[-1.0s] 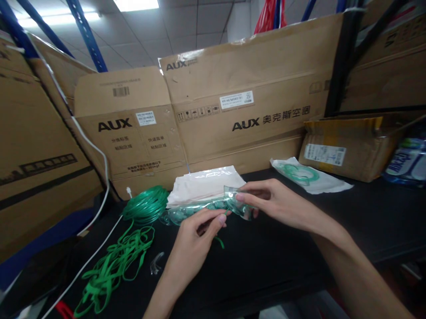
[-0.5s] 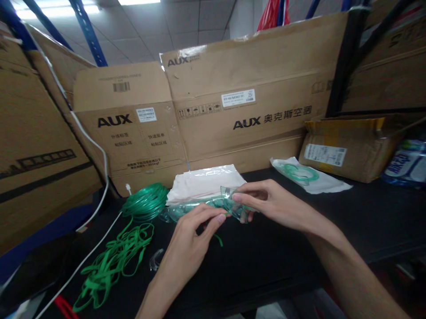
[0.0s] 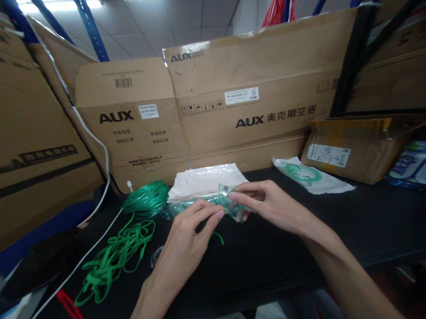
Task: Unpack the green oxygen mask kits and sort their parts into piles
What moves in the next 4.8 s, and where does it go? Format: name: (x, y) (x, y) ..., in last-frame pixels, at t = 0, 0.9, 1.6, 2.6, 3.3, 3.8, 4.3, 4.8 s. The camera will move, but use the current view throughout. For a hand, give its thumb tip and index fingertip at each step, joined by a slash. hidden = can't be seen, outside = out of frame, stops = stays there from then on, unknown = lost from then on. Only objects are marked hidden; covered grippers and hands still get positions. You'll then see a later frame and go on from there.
clear green oxygen mask: (232, 203) (220, 207) (220, 214) (213, 209) (219, 206) (225, 204) (225, 198) (215, 198)
green elastic strap: (217, 236) (209, 235) (212, 221) (207, 231) (218, 230) (207, 220) (210, 221) (197, 218)
left hand: (222, 214)/(232, 213) (219, 213)/(218, 197) (216, 215)/(220, 199) (207, 211)/(211, 199) (218, 221)/(219, 216) (227, 245)/(247, 246) (242, 246)/(252, 248) (193, 205)/(195, 205)
right hand: (228, 197)/(227, 207) (223, 191)/(220, 189) (221, 205)/(217, 210) (238, 193)/(233, 199) (216, 212)/(213, 194) (218, 206)/(216, 191) (223, 194)/(217, 184) (221, 212)/(217, 191)

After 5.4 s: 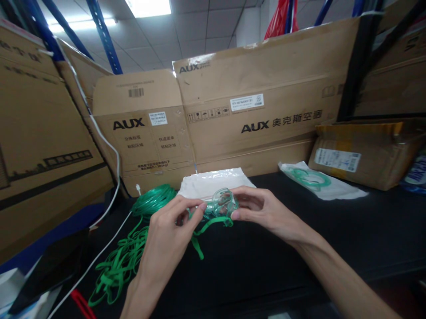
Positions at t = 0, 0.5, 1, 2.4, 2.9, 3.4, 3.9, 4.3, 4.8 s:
clear green oxygen mask: (220, 205) (220, 204) (220, 208) (227, 231) (219, 228) (211, 219) (211, 219) (212, 210) (220, 210)
green elastic strap: (204, 228) (203, 228) (203, 231) (213, 223) (211, 218) (207, 209) (208, 208) (208, 221) (210, 200)
left hand: (204, 206)/(204, 209) (205, 208)/(207, 210) (208, 210)/(213, 212) (222, 222)/(226, 207) (222, 218)/(222, 213) (208, 212)/(208, 207) (205, 214)/(208, 207) (202, 206)/(205, 206) (210, 199)/(207, 204)
right hand: (229, 220)/(224, 201) (228, 219)/(224, 200) (228, 225)/(222, 203) (225, 215)/(227, 218) (224, 212)/(223, 215) (235, 194)/(234, 199) (235, 195)/(234, 198) (236, 185)/(238, 194) (208, 217)/(216, 195)

